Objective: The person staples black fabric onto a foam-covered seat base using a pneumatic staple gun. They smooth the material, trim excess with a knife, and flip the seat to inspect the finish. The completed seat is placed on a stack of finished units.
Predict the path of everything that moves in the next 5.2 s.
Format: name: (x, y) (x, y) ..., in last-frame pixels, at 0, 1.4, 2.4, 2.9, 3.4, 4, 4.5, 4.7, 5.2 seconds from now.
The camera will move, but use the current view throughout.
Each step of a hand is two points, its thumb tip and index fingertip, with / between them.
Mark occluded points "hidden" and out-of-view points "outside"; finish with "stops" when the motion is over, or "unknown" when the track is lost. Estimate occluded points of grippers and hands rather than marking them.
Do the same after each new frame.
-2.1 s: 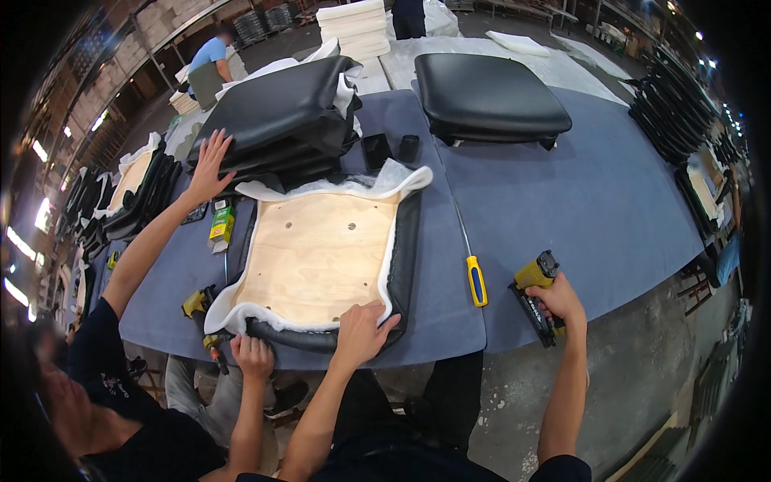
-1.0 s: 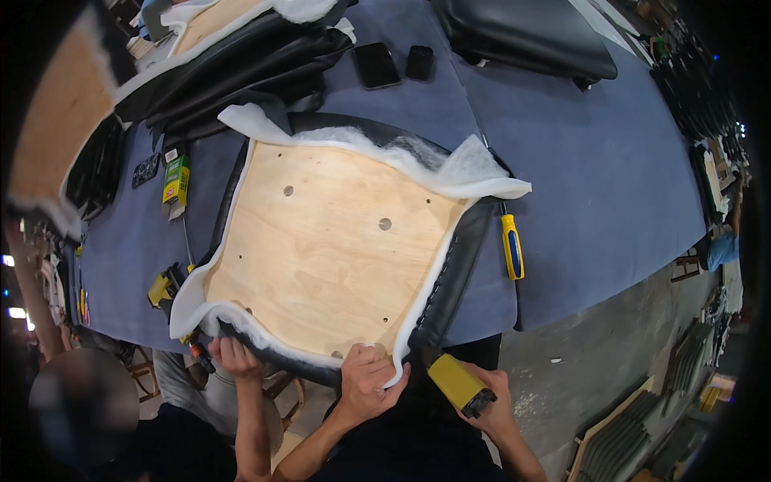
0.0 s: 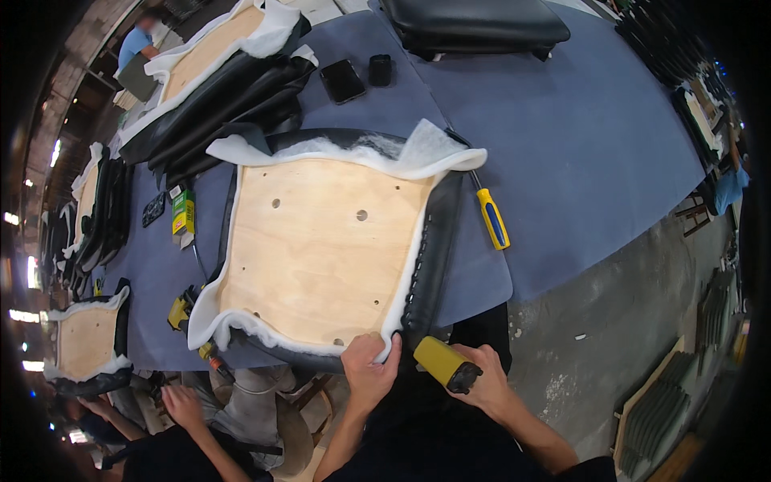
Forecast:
plywood seat base with white foam and black cover: (323, 249) (316, 233) stops
yellow and black pneumatic staple gun: (443, 364) (573, 217) stops
long screwdriver with yellow and blue handle: (482, 190) (479, 197) (497, 399) (482, 360) hidden hidden hidden (470, 354) (479, 383)
left hand: (398, 335)/(380, 356) (409, 332)/(396, 321) (410, 309)/(404, 292) (245, 192)/(217, 189) (261, 189)/(237, 187) (254, 191)/(238, 189) (261, 184)/(247, 181) (254, 191)/(243, 191) (246, 196)/(233, 189)
right hand: (440, 380)/(446, 357) (501, 215)/(511, 194) (523, 403)/(525, 382) (542, 345)/(544, 324) unknown

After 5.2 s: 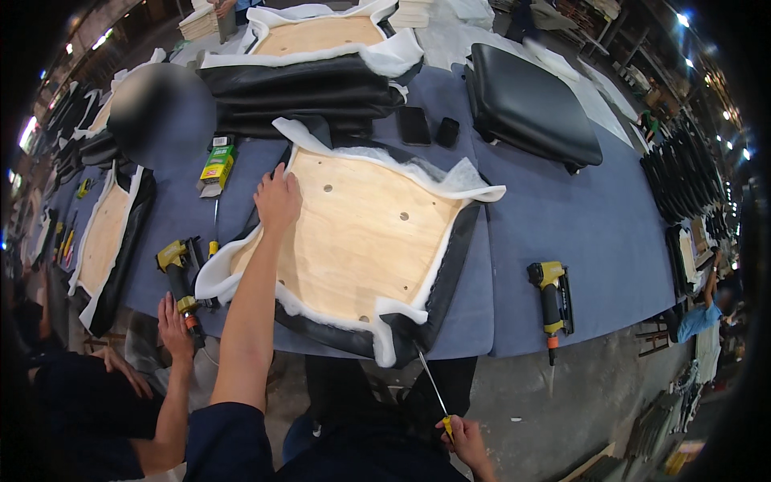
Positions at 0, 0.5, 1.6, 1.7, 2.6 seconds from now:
long screwdriver with yellow and blue handle: (443, 410) (447, 404) (438, 383) (438, 383) (422, 413)
left hand: (292, 178)/(281, 165) (296, 178)/(284, 167) (407, 343)/(403, 317) (406, 343)/(403, 316) (384, 375)/(380, 356)
right hand: (454, 416)/(438, 430) (455, 410)/(446, 423) (449, 401)/(442, 411) (450, 401)/(442, 412) (433, 409)/(424, 426)

